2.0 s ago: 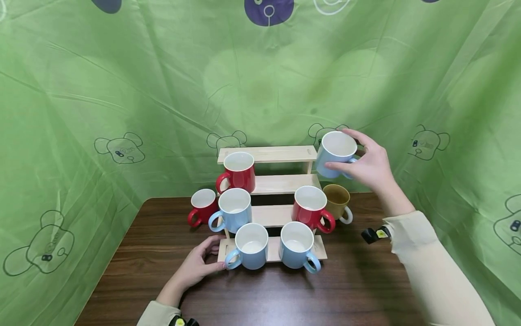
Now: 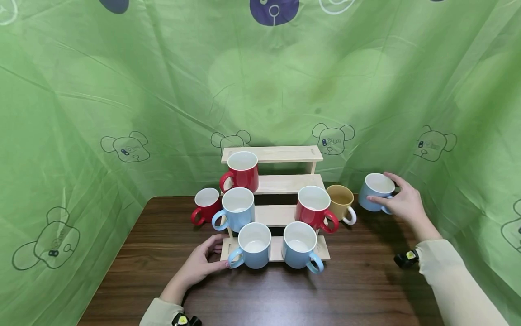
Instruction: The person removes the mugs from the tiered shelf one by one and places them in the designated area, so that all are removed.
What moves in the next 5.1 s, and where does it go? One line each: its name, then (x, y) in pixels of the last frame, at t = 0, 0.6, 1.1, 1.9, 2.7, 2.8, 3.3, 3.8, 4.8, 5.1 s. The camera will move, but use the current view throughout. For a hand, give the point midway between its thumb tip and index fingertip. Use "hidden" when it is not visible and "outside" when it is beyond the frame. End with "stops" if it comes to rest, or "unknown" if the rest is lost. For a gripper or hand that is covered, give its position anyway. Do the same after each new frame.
light blue mug: (376, 193) (373, 198) (372, 200) stops
right hand: (378, 185) (375, 192) (373, 195) stops

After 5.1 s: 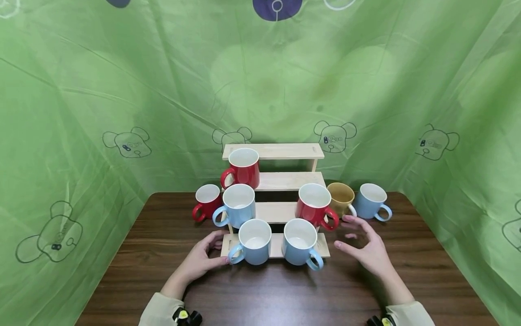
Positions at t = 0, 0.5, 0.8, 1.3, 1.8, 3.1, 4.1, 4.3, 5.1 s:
left hand: (227, 247) (227, 247) (227, 247) (228, 247) (228, 247) (204, 174) (242, 157) stops
right hand: (341, 232) (323, 243) stops

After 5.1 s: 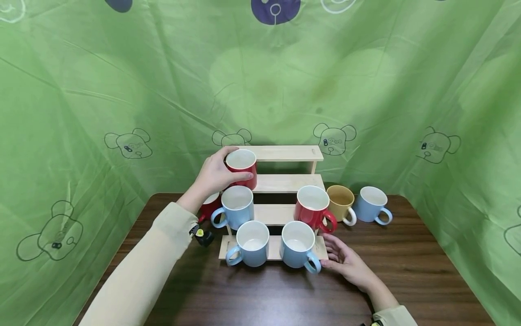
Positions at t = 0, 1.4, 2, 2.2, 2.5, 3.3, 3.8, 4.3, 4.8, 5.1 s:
red mug: (242, 169) (206, 157) (176, 168) (170, 169) (169, 175) (177, 197) (177, 201) stops
left hand: (242, 160) (203, 147) (173, 159) (167, 159) (166, 166) (173, 190) (174, 194) (175, 195) (175, 196) (173, 191)

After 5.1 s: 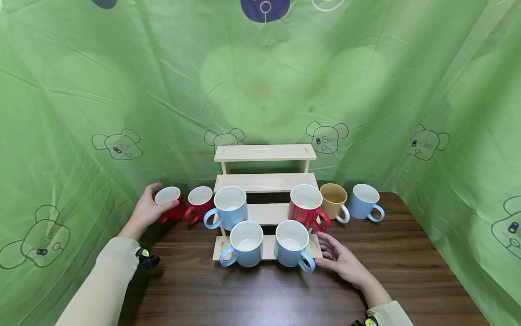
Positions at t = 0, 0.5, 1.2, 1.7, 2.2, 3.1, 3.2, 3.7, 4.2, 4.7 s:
left hand: (165, 193) (165, 181) (180, 176) (195, 180) (213, 192) (228, 201) stops

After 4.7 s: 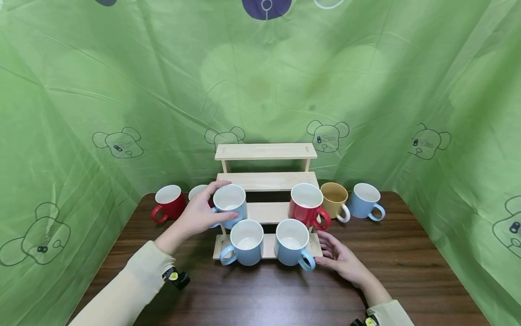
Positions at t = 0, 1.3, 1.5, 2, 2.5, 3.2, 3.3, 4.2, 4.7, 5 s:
light blue mug: (231, 206) (211, 202) (204, 201) (188, 206) (181, 216) (178, 225) (178, 226) (184, 231) stops
left hand: (232, 200) (210, 196) (204, 195) (186, 201) (179, 209) (176, 220) (176, 221) (182, 226) stops

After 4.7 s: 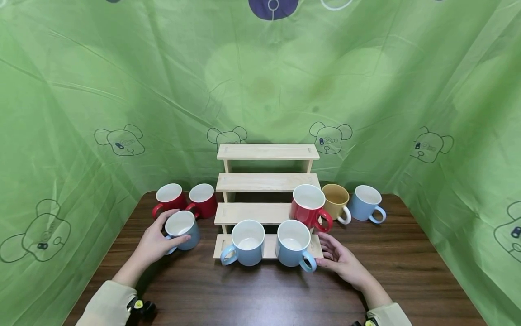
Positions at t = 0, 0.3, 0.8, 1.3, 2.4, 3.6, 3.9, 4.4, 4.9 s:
left hand: (180, 224) (181, 225) (180, 218) (195, 228) (215, 242) (218, 247) stops
right hand: (316, 248) (316, 248) (317, 248) (316, 248) (316, 248) (317, 248) (319, 246) (331, 224) (327, 203)

